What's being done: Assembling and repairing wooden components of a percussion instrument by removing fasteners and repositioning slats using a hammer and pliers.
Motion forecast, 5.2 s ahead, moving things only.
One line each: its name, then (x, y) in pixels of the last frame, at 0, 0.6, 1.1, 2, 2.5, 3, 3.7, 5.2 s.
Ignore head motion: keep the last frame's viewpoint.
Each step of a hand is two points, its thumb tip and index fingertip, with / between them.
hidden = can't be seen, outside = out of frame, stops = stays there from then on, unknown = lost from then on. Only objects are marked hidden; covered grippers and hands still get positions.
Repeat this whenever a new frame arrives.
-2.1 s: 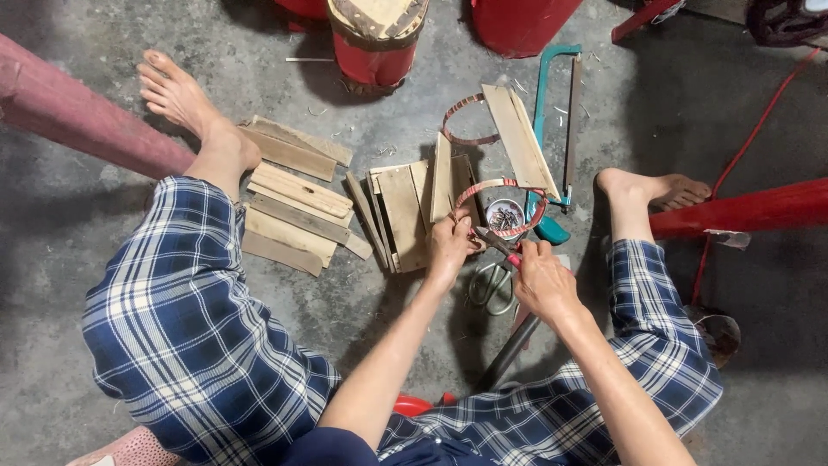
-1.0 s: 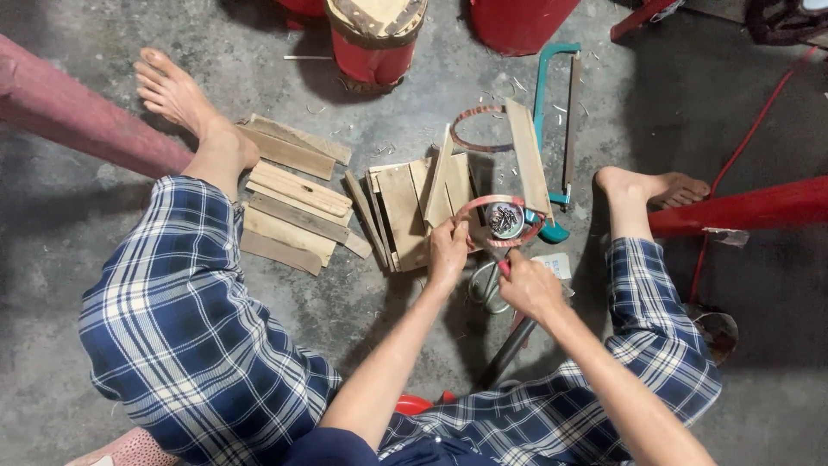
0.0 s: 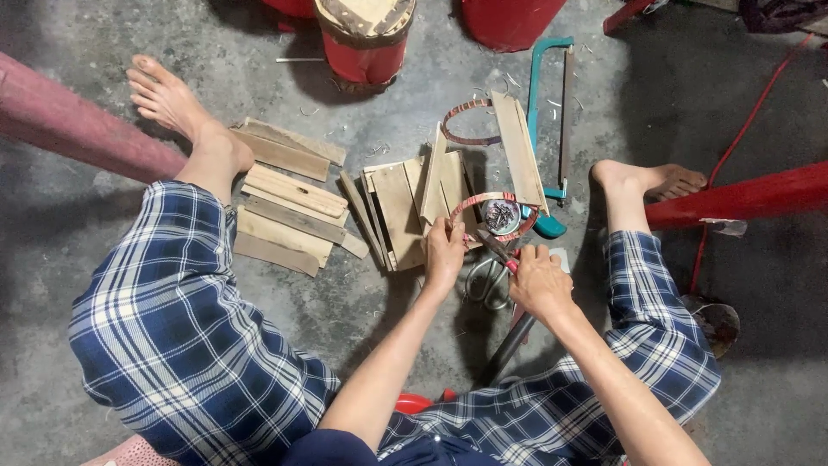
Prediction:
red-handled pliers: (506, 256) (502, 263) (495, 268) (498, 270) (507, 262) (512, 300) (523, 267) (512, 276)
left hand: (463, 224)/(462, 232) (467, 229)/(464, 235) (459, 228)/(460, 231) (463, 239)/(462, 241) (460, 236)/(464, 242) (463, 242)/(471, 243) (471, 242)/(479, 246) (464, 236)/(475, 248)
right hand: (517, 278)/(526, 263) (517, 282)/(525, 263) (497, 280)/(512, 273) (501, 281)/(512, 277) (500, 277)/(507, 273) (500, 301)/(497, 306) (529, 278)/(539, 265) (506, 278)/(526, 274)

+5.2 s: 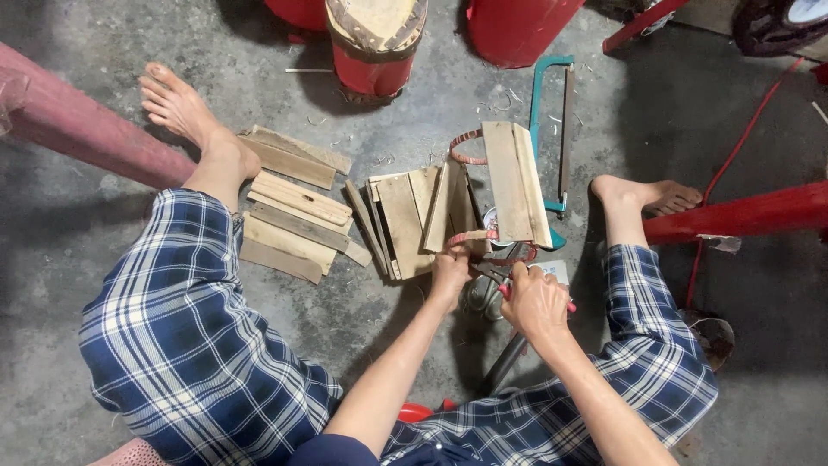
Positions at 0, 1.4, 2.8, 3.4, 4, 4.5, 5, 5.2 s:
wooden slat drum frame with hoops: (493, 192) (481, 183) (496, 200) (487, 191) (434, 186) (419, 163) (407, 149) (406, 142)
red-handled pliers: (510, 286) (494, 290) (502, 295) (513, 306) (531, 326) (519, 303) (520, 291) (523, 286)
left hand: (463, 246)/(473, 258) (469, 244)/(473, 258) (472, 248)/(478, 258) (465, 246)/(464, 241) (388, 220)/(387, 216) (381, 218)/(371, 205) (360, 182)/(372, 189) (349, 173)/(366, 180)
right hand: (504, 288)/(524, 284) (486, 292)/(504, 298) (491, 312)/(503, 314) (491, 314)/(498, 309) (491, 330)/(492, 325) (469, 297)/(465, 301) (466, 296)/(462, 300) (465, 297)/(458, 297)

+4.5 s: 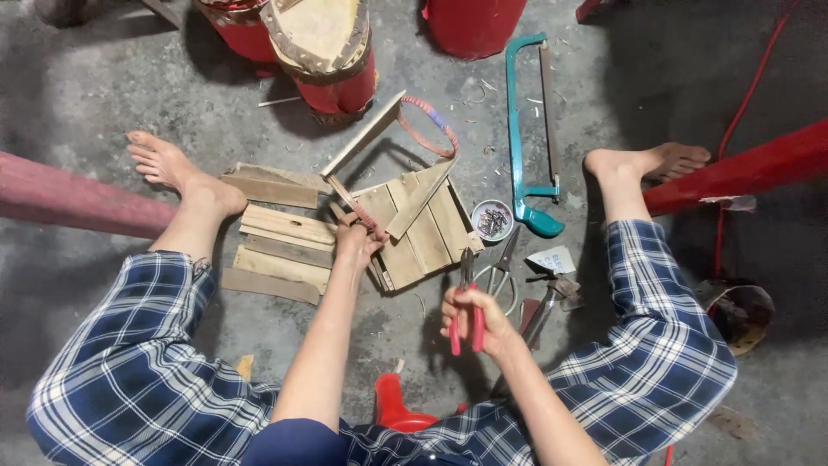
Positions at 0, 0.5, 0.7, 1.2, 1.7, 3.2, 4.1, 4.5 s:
wooden slat drum frame with hoops: (392, 166) (378, 154) (374, 148) (354, 156) stops
red-handled pliers: (466, 304) (464, 301) (464, 299) (452, 298) (441, 314) (423, 251) (409, 246) (409, 246)
left hand: (371, 225)/(361, 212) (345, 193)/(358, 197) (330, 187)/(349, 190) (406, 238)/(400, 227) (437, 258)/(440, 256) (413, 252)/(416, 243) (439, 267)/(440, 260) (437, 274)/(439, 271)
right hand: (455, 294)/(454, 298) (454, 293)/(452, 297) (451, 295)/(446, 295) (441, 305)/(434, 300) (429, 318)/(421, 311) (433, 251)/(433, 255) (448, 252)/(446, 258) (450, 263)/(450, 266)

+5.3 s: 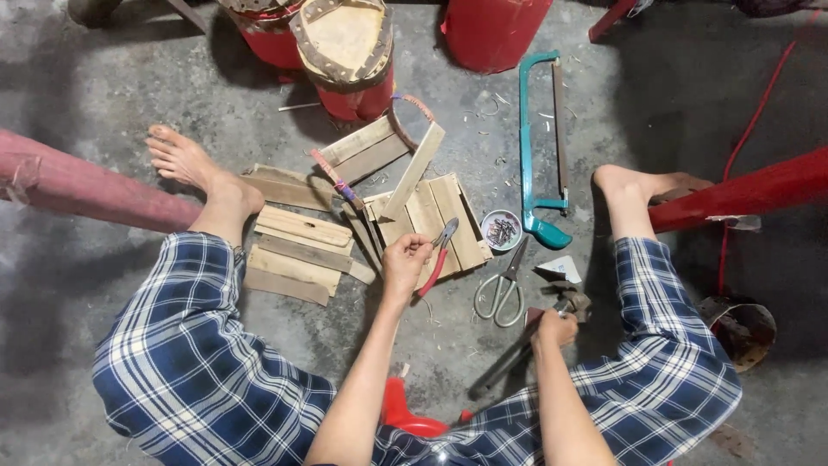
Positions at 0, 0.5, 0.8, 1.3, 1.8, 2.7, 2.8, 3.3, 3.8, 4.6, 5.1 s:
claw hammer: (540, 335) (548, 319) (487, 279) (473, 256) (475, 256) stops
right hand: (554, 311)/(564, 314) (535, 273)/(556, 291) (467, 249)/(492, 248) (454, 253)/(465, 251) (457, 253)/(471, 250) (461, 251)/(474, 249) (460, 254)/(476, 253) (462, 252)/(476, 250) (461, 254)/(474, 252) (460, 242)/(470, 244) (459, 251)/(473, 241)

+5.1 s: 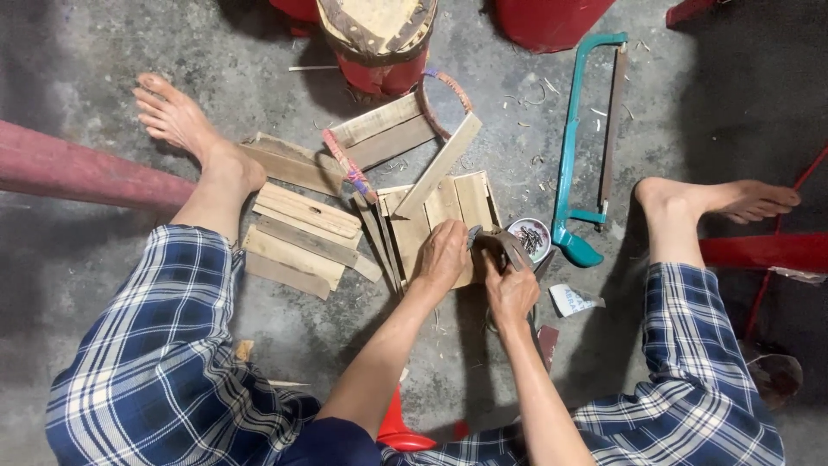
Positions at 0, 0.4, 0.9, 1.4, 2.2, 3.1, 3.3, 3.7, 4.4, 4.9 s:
claw hammer: (510, 269) (506, 270) (510, 273) (512, 274) (507, 271) (525, 285) (519, 285) (519, 284) (515, 281) (513, 278)
right hand: (483, 255)/(499, 245) (479, 256)/(498, 252) (481, 256)/(501, 257) (485, 251)/(500, 250) (484, 249)/(492, 250) (505, 259)/(516, 274) (502, 258)/(507, 274) (495, 261)/(504, 279) (492, 260)/(501, 284) (490, 255)/(499, 279)

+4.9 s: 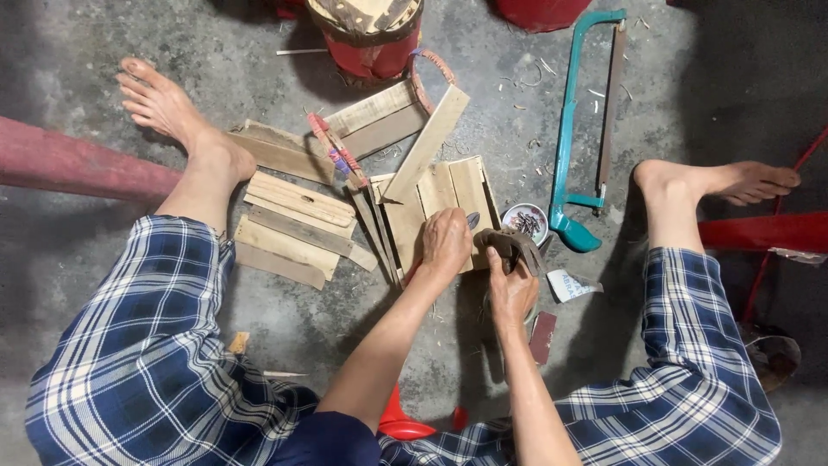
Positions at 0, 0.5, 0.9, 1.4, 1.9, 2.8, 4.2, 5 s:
claw hammer: (512, 269) (509, 247) (506, 248) (508, 241) (534, 274) (546, 278) (528, 285) (523, 276)
left hand: (461, 225)/(460, 227) (461, 226)/(461, 225) (462, 225)/(461, 223) (462, 224)/(460, 222) (460, 226)/(465, 219) (479, 225)/(477, 224) (494, 267)/(496, 260) (487, 256)/(484, 249)
right hand: (488, 247)/(499, 271) (479, 225)/(494, 228) (486, 233)/(496, 235) (479, 229)/(498, 246) (517, 250)/(535, 259) (531, 256)/(542, 264) (509, 268)/(523, 266) (503, 263)/(519, 260)

